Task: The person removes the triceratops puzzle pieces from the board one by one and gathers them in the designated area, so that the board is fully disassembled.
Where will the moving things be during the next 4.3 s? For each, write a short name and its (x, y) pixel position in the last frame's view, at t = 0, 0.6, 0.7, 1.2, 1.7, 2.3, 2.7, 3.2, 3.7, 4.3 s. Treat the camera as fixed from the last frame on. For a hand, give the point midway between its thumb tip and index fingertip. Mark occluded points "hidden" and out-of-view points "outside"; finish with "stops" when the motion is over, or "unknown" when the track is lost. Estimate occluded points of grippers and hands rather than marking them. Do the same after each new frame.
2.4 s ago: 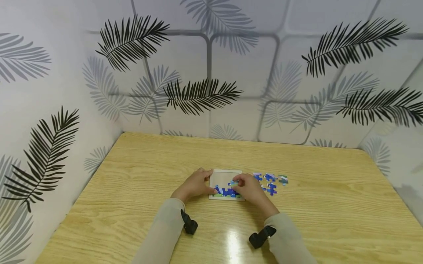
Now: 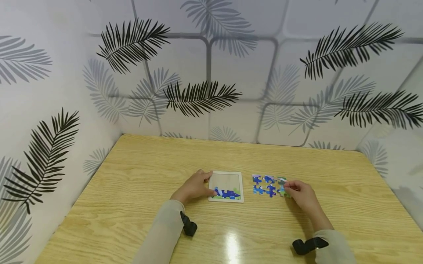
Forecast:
right hand: (280, 183) (280, 183) (280, 183) (280, 182) (256, 179) (219, 184) (216, 186) (216, 187) (217, 186) (221, 180)

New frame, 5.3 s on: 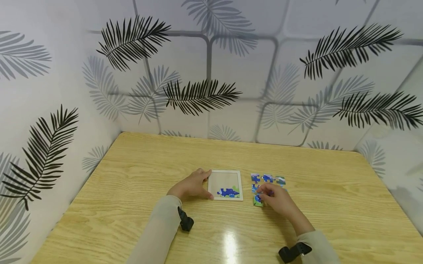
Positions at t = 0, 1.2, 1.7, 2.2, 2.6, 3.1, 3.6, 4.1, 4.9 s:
dark blue edge puzzle piece: (225, 192) (225, 192) (225, 192) (223, 192) (224, 192) (224, 192) (224, 192) (226, 193) (266, 195)
right hand: (256, 189) (249, 185) (232, 186) (225, 186) (225, 187) (226, 187) (226, 187) (229, 183) (265, 187)

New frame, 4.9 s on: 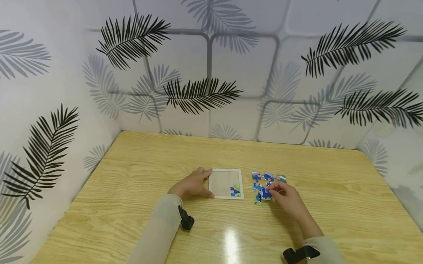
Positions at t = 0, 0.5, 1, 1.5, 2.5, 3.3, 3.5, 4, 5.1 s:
dark blue edge puzzle piece: (266, 194) (273, 201) stops
dark blue and green corner puzzle piece: (235, 191) (235, 191) (235, 191) (235, 191) (235, 191) (234, 191) (234, 191) (235, 190) (286, 203)
right hand: (266, 185) (272, 191) (272, 191) (270, 189) (235, 186) (233, 185) (233, 185) (236, 181) (283, 193)

